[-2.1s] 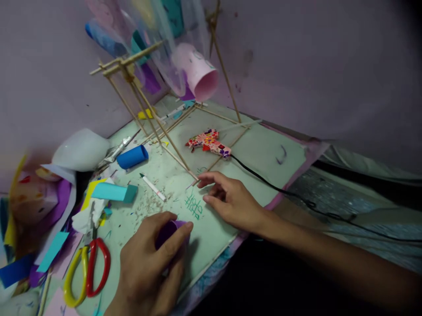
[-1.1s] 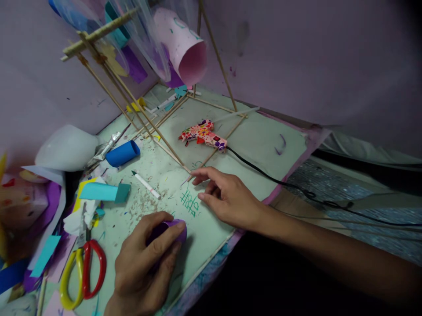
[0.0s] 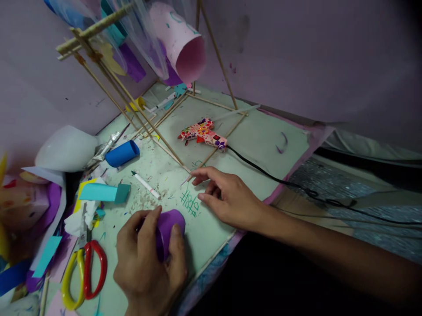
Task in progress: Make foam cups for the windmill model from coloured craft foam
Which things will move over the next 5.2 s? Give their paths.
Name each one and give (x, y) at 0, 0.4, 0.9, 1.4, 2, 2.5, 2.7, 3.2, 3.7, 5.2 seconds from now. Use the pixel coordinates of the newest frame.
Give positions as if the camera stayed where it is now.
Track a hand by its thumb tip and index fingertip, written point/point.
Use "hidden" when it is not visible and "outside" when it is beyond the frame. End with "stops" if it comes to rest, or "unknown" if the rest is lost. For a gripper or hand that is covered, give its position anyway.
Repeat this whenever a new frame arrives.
purple foam cup: (169, 232) (176, 229) (182, 223) (181, 225) (173, 225) (117, 255) (134, 235) (135, 237) (134, 239) (134, 266)
left hand: (173, 227)/(160, 206) (175, 239)/(169, 205) (185, 233)/(181, 194) (183, 234)/(183, 196) (179, 235)/(187, 215) (121, 260)/(76, 249) (111, 235)/(112, 218) (115, 243)/(119, 222) (110, 255)/(116, 222) (92, 266)/(138, 230)
right hand: (201, 196)/(189, 177) (201, 196)/(189, 177) (201, 196)/(190, 177) (201, 196)/(190, 176) (202, 196)/(190, 178) (202, 196)/(190, 178) (202, 196)/(190, 178) (188, 207)/(184, 200) (135, 264)/(135, 194) (159, 258)/(124, 248)

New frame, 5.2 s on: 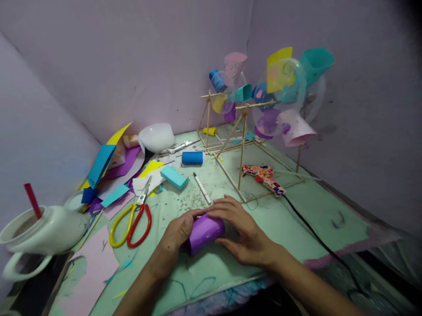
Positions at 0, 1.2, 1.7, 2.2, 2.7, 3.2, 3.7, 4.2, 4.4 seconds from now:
purple foam cup: (206, 233) (190, 215) (190, 214) (192, 214) (193, 208) (202, 189) (200, 224) (201, 218) (202, 219)
left hand: (194, 214)/(208, 212) (196, 222)/(181, 199) (192, 226)/(175, 193) unknown
right hand: (217, 242)/(209, 216) (209, 233)/(195, 209) (209, 221)/(197, 188) (199, 228)/(178, 202) (200, 217)/(181, 192) (208, 199)/(195, 171) (210, 232)/(183, 208) (225, 222)/(205, 191) (262, 180)/(261, 172)

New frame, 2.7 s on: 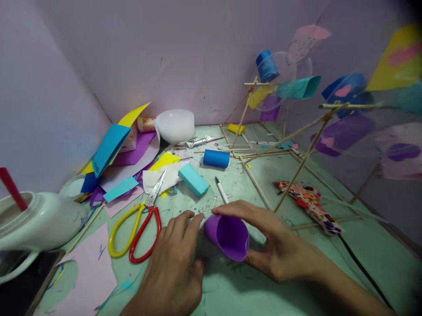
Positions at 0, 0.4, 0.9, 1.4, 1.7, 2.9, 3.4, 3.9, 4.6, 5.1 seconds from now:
purple foam cup: (226, 236) (254, 221) (239, 266) (241, 258) (244, 260) (221, 234) (223, 234) (222, 233) (225, 236) (221, 235)
floral hot glue gun: (309, 202) (309, 202) (309, 202) (309, 202) (309, 202) (357, 214) (345, 274) (302, 275) (291, 271) (289, 270)
left hand: (192, 253)/(203, 216) (193, 243)/(199, 215) (196, 244)/(206, 235) (228, 297)/(232, 277) (197, 250)/(196, 243) (215, 241)/(205, 236) (218, 242)/(205, 240) (218, 242)/(208, 244) (225, 250)/(212, 247) (218, 246)/(208, 246)
right hand: (236, 251)/(217, 213) (259, 236)/(260, 197) (250, 278)/(217, 238) (268, 264)/(247, 217) (324, 214)/(322, 200) (360, 246)/(355, 229) outside/(316, 264) (314, 315)/(281, 267) (303, 309)/(275, 271) (301, 309)/(275, 276)

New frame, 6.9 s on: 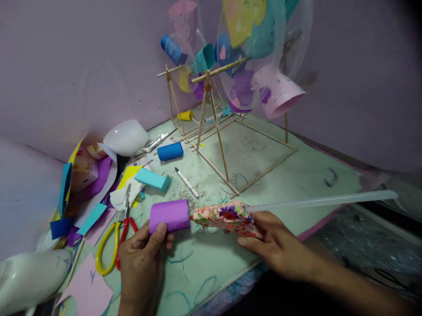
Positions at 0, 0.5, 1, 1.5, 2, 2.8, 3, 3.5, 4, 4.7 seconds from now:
floral hot glue gun: (226, 218) (228, 212) (229, 210) (229, 212) (229, 210) (230, 209) (230, 209) (228, 215) (226, 216) (225, 218)
left hand: (171, 224)/(167, 226) (168, 229)/(164, 230) (176, 228)/(173, 230) (173, 229)/(173, 228) (173, 231)/(173, 225) (173, 234)/(173, 231) (174, 235)/(174, 232) (165, 221)/(166, 237) stops
right hand: (238, 237)/(225, 226) (238, 233)/(225, 221) (237, 230)/(226, 219) (239, 232)/(228, 225) (239, 231)/(228, 220) (240, 229)/(227, 217) (240, 229)/(229, 220) (239, 234)/(227, 225) (237, 234)/(230, 233) (238, 236)/(229, 236)

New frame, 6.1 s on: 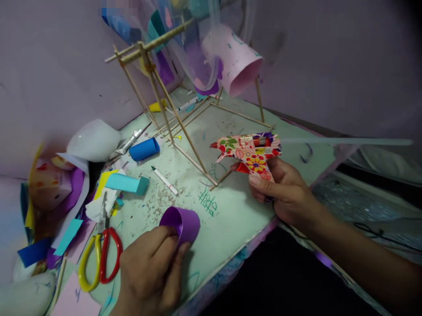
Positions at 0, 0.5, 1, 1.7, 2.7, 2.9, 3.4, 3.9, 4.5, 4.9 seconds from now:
purple foam cup: (180, 226) (181, 225) (176, 218) (159, 163) stops
floral hot glue gun: (251, 153) (248, 153) (249, 155) (239, 131) (219, 120) (216, 121) (211, 124) (209, 126) stops
large windmill model with stick frame and foam cups: (194, 39) (194, 39) (194, 39) (194, 39) (194, 50) (194, 47) (188, 42) stops
left hand: (182, 244)/(182, 254) (185, 243)/(184, 252) (173, 225)/(173, 239) (160, 172)/(160, 176) (197, 165)/(197, 164) (195, 160)/(198, 161) (189, 174)/(189, 164) (118, 230)/(116, 237) (144, 227)/(155, 226) (149, 225)/(158, 230)
right hand: (248, 176)/(248, 162) (246, 177)/(246, 162) (244, 178)/(240, 162) (235, 145)/(235, 140) (209, 126)/(214, 124) (207, 126)/(212, 125) (204, 117)/(203, 121) (213, 142)/(211, 138) (186, 192)/(150, 183) unknown

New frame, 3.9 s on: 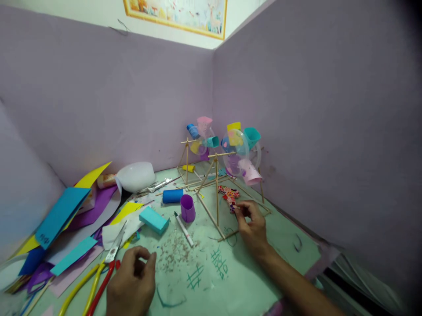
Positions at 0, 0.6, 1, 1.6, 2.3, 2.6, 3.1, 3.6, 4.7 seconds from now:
light teal foam cup: (154, 220) (154, 220) (154, 220) (154, 220) (154, 220) (154, 220) (154, 220) (153, 217) (166, 252)
left hand: (153, 253)/(147, 260) (172, 260)/(173, 267) (174, 261)/(173, 274) (174, 262)/(173, 269) unknown
right hand: (237, 209)/(236, 206) (231, 232)/(220, 218) (257, 166)/(255, 142) (271, 236)/(260, 234) (183, 239)/(175, 244) (183, 248)/(178, 259) (176, 264)/(168, 270) (186, 244)/(176, 241) (185, 225)/(174, 226)

